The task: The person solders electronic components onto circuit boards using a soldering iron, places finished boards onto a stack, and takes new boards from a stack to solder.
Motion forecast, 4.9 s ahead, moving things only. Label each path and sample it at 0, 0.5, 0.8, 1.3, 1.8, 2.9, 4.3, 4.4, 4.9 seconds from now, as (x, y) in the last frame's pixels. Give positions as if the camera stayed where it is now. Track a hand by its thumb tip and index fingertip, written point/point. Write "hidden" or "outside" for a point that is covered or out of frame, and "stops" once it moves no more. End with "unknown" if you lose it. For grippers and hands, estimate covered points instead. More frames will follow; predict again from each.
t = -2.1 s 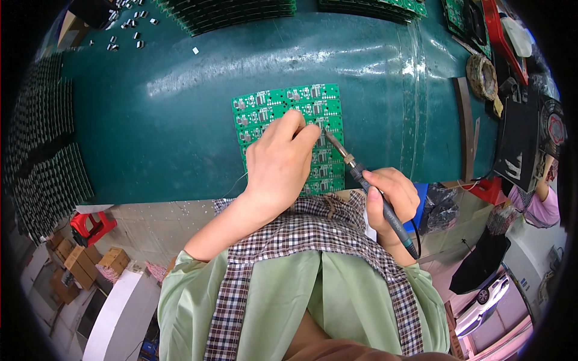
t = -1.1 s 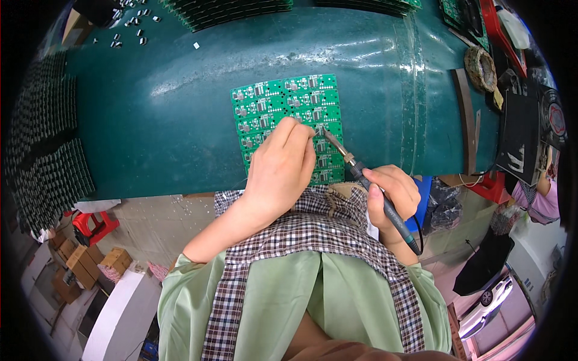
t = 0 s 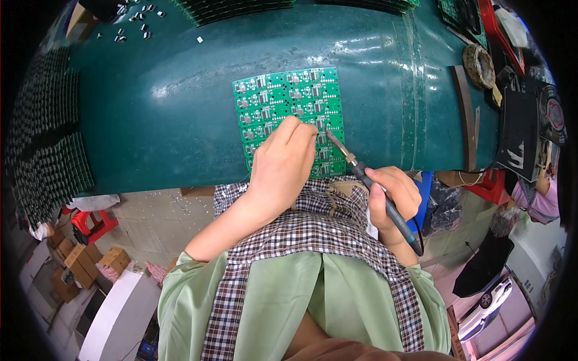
soldering iron: (368, 181) (371, 188) (369, 189) (373, 198) (368, 199) (368, 209) (396, 134) (393, 132) (372, 124)
green circuit board panel: (290, 124) (290, 124) (290, 124) (290, 124) (290, 124) (290, 124) (304, 123) stops
thin solder wire: (320, 133) (320, 138) (321, 143) (322, 151) hidden hidden (197, 158) (195, 156) (199, 161)
left hand: (310, 140)/(312, 133) (312, 148)/(313, 140) (314, 147)/(315, 142) (313, 157)/(314, 150) (316, 159)/(319, 154) (319, 168)/(321, 167) (243, 86)/(240, 82) (240, 81)/(237, 77) (258, 93)/(255, 87)
right hand: (370, 183)/(371, 172) (372, 188)/(374, 177) (369, 191)/(371, 179) (376, 200)/(376, 187) (371, 202)/(370, 190) (370, 213)/(371, 202) (407, 147)/(406, 130) (401, 143)/(400, 127) (374, 135)/(382, 116)

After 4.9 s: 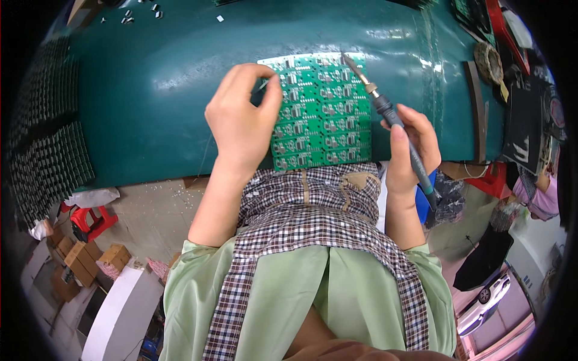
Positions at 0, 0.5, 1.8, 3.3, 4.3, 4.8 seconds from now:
soldering iron: (389, 115) (359, 122) (379, 131) (388, 126) (349, 138) (360, 147)
thin solder wire: (206, 152) (277, 86) hidden (273, 99) (285, 98) (283, 108)
left hand: (271, 79)/(268, 72) (281, 85)/(277, 82) (257, 91)/(257, 87) (281, 96)/(276, 90) (288, 100)/(284, 95) (285, 110)/(281, 103)
right hand: (391, 125)/(399, 107) (367, 125)/(366, 113) (377, 126)/(381, 116) (393, 151)/(392, 126) (347, 145)/(352, 130) (358, 151)/(363, 137)

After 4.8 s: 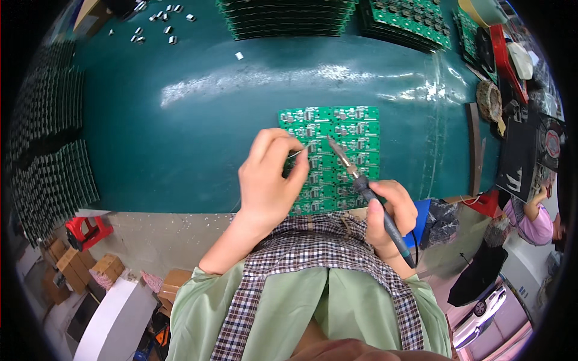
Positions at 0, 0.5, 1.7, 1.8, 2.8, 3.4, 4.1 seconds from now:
soldering iron: (368, 193) (358, 196) (357, 211) (358, 212) (363, 218) (356, 222) (356, 224)
thin solder wire: (298, 152) (307, 149) (313, 164) (315, 165) (300, 182) (307, 178) (305, 180)
left hand: (299, 153)/(297, 147) (300, 156)/(302, 148) (302, 171)/(305, 165) (302, 172)/(305, 166) (301, 183)/(302, 177) (302, 183)/(305, 176) (304, 182)/(307, 175)
right hand: (366, 197)/(372, 184) (361, 199)/(363, 187) (360, 213)/(362, 201) (359, 215)/(361, 203) (365, 219)/(367, 209) (359, 223)/(360, 213) (358, 225)/(360, 216)

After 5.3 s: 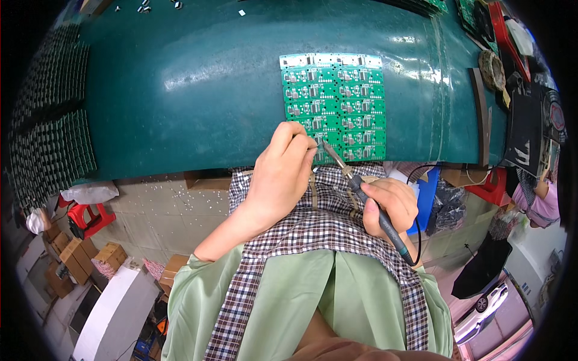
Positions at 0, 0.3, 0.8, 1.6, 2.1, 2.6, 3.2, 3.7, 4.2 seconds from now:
soldering iron: (364, 194) (370, 202) (365, 198) (385, 205) (392, 193) (377, 196) (383, 188) (385, 185) (461, 142)
thin solder wire: (319, 145) (322, 149) (314, 153) (274, 141) (259, 144) (260, 147) (261, 151) hidden hidden
left hand: (311, 151)/(311, 145) (307, 155)/(307, 151) (307, 157)/(308, 150) (266, 147)/(267, 141) (254, 117)/(252, 114) unknown
right hand: (366, 196)/(366, 184) (372, 203)/(372, 192) (369, 201)/(368, 189) (390, 211)/(391, 198) (398, 199)/(398, 184) (384, 204)/(382, 189) (390, 196)/(389, 181) (391, 192)/(389, 176) (458, 153)/(462, 140)

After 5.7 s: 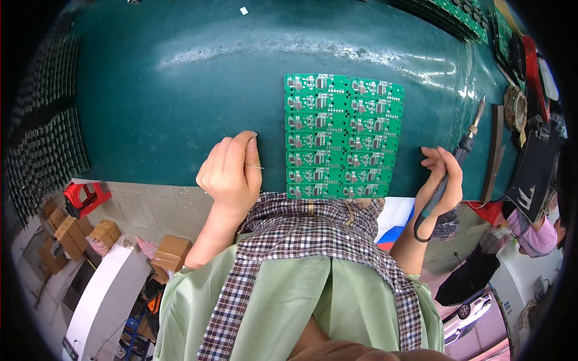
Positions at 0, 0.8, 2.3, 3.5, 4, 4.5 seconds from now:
soldering iron: (459, 157) (447, 152) (448, 146) (441, 127) (444, 129) (448, 124)
green circuit board panel: (343, 137) (343, 137) (216, 123) (148, 115) (36, 274) hidden
thin solder wire: (257, 167) (242, 155) hidden hidden hidden hidden
left hand: (245, 135)/(249, 134) (236, 128)/(238, 129) (180, 133)/(179, 127) (144, 141)/(130, 133) (40, 257)/(39, 253) (18, 176)/(19, 181)
right hand: (438, 154)/(440, 145) (423, 150)/(427, 146) (432, 144)/(432, 138) (426, 120)/(428, 117) (438, 119)/(436, 111) (440, 114)/(437, 108)

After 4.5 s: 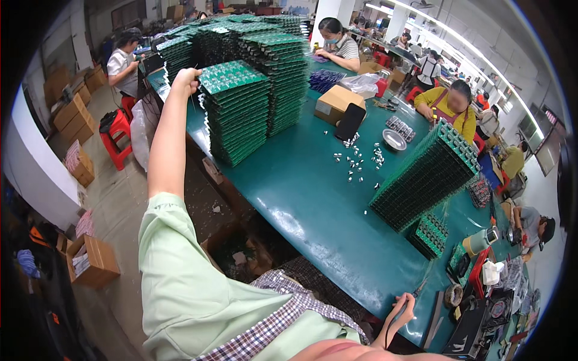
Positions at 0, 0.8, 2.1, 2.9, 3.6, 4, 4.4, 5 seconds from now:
soldering iron: (409, 302) (410, 317) (429, 238) (432, 240) (435, 242) (443, 246) (463, 263) (393, 300)
green circuit board panel: (432, 233) (432, 233) (432, 233) (432, 233) (421, 232) (430, 230) (446, 237) (363, 263)
left hand: (202, 70)/(200, 72) (189, 75)/(185, 73) (361, 241)/(363, 236) (379, 248)/(376, 252) (379, 248)/(380, 249) (382, 247)/(383, 245) (380, 247)/(384, 245) (347, 253)/(357, 239)
right hand: (407, 296)/(405, 295) (399, 300)/(403, 294) (421, 246)/(425, 239) (424, 247)/(429, 239) (428, 248)/(432, 240) (434, 249)/(438, 243) (451, 264)/(457, 258) (380, 293)/(386, 291)

